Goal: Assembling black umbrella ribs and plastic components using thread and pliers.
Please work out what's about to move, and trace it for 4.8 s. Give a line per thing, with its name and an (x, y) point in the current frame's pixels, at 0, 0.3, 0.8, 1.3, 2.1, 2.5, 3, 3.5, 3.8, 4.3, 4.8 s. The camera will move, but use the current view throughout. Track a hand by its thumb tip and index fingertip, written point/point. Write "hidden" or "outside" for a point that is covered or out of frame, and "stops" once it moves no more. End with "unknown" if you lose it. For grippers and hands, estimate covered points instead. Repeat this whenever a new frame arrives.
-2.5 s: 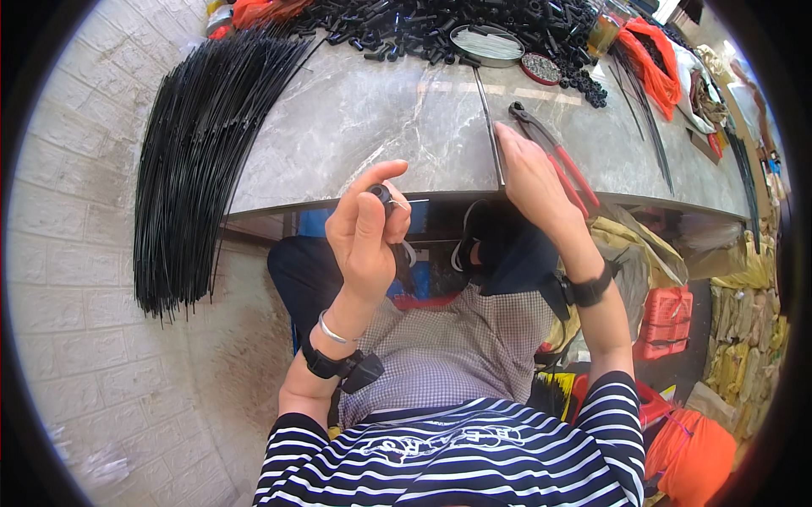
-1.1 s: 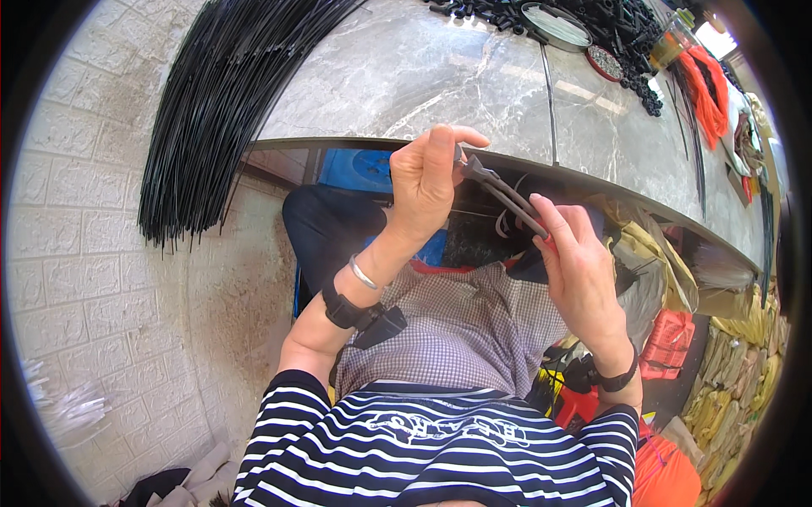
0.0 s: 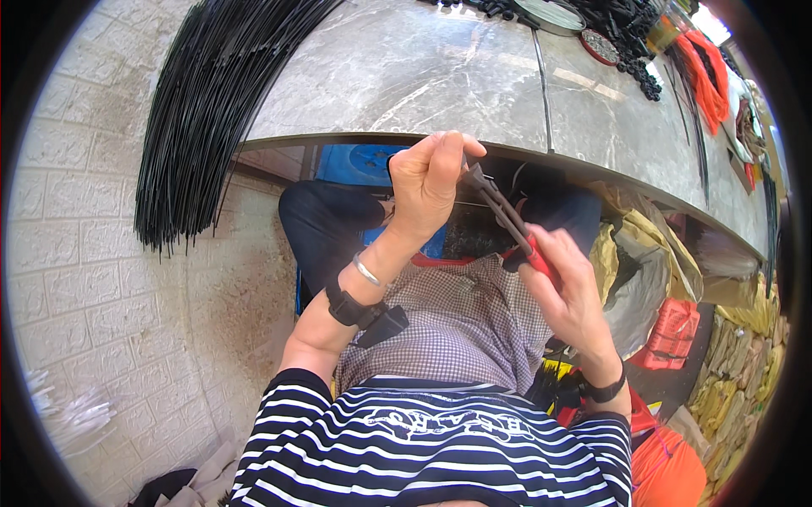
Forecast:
red-handled pliers: (514, 228) (507, 238) (509, 238) (498, 255) (502, 244) (521, 224) (591, 110) (588, 100) stops
black umbrella shaft with plastic end: (464, 165) (463, 163) (461, 160) (462, 161) (462, 169) (451, 136) (433, 100) (458, 133) (457, 142) (456, 158) (433, 179)
tiny metal cap: hidden hidden hidden hidden hidden hidden hidden hidden (614, 43) (624, 74) hidden
left hand: (450, 132)/(476, 155) (449, 131)/(480, 160) (446, 129)/(480, 160) (440, 125)/(481, 168) (446, 137)/(477, 174) (431, 108)/(483, 135) (421, 105)/(458, 105) (451, 140)/(475, 142) unknown
right hand: (523, 270)/(533, 239) (516, 278)/(534, 252) (498, 296)/(512, 267) (505, 317)/(474, 287) (508, 278)/(507, 253) (534, 262)/(521, 239) (591, 118)/(599, 98) (603, 54)/(603, 51) (616, 47)/(610, 44) (638, 88)/(626, 70) (545, 107)/(541, 101)

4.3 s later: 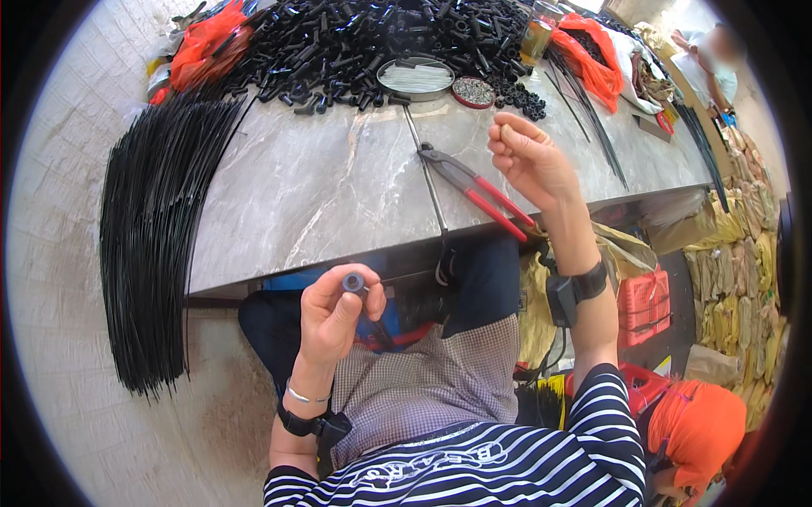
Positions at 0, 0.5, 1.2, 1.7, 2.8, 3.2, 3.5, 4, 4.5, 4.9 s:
red-handled pliers: (472, 185) (472, 185) (472, 185) (472, 185) (472, 185) (472, 185) (472, 185) (472, 185) (467, 176) (405, 348)
black umbrella shaft with plastic end: (354, 284) (339, 311) (316, 311) (318, 310) (352, 290) (358, 292) (360, 296) (363, 298) (334, 288) (336, 282)
tiny metal cap: (495, 122) hidden hidden hidden (365, 288) (371, 294) (373, 297) hidden hidden hidden
left hand: (352, 301)/(375, 278) (338, 332)/(360, 298) (315, 331)/(336, 300) (319, 330)/(338, 299) (355, 306)/(358, 269) (361, 309)/(366, 271) (365, 314)/(370, 275) (374, 312)/(382, 285) (311, 274)/(358, 277) (315, 263)/(349, 274)
right hand: (511, 130)/(496, 117) (429, 189)/(425, 183) (411, 176)/(404, 165) (399, 183)/(399, 178) (379, 287)/(382, 271) (383, 293)/(389, 277) (383, 299)/(388, 285) (381, 297)/(387, 280) (481, 188)/(490, 164) (447, 363)/(422, 341)

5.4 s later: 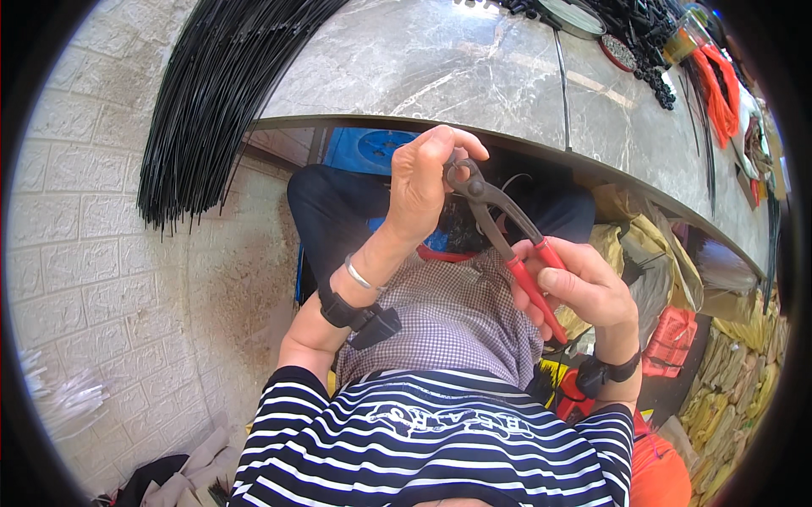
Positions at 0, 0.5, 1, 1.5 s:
red-handled pliers: (518, 241) (522, 252) (536, 248) (522, 236)
black umbrella shaft with plastic end: (450, 165) (460, 172) (463, 161) (455, 149)
left hand: (441, 127)/(478, 154) (453, 143)/(488, 168) (445, 127)/(495, 152) (450, 112)/(500, 147)
right hand: (544, 272)/(511, 258) (541, 284)/(514, 276) (561, 275)/(532, 263) (531, 261)/(513, 264)

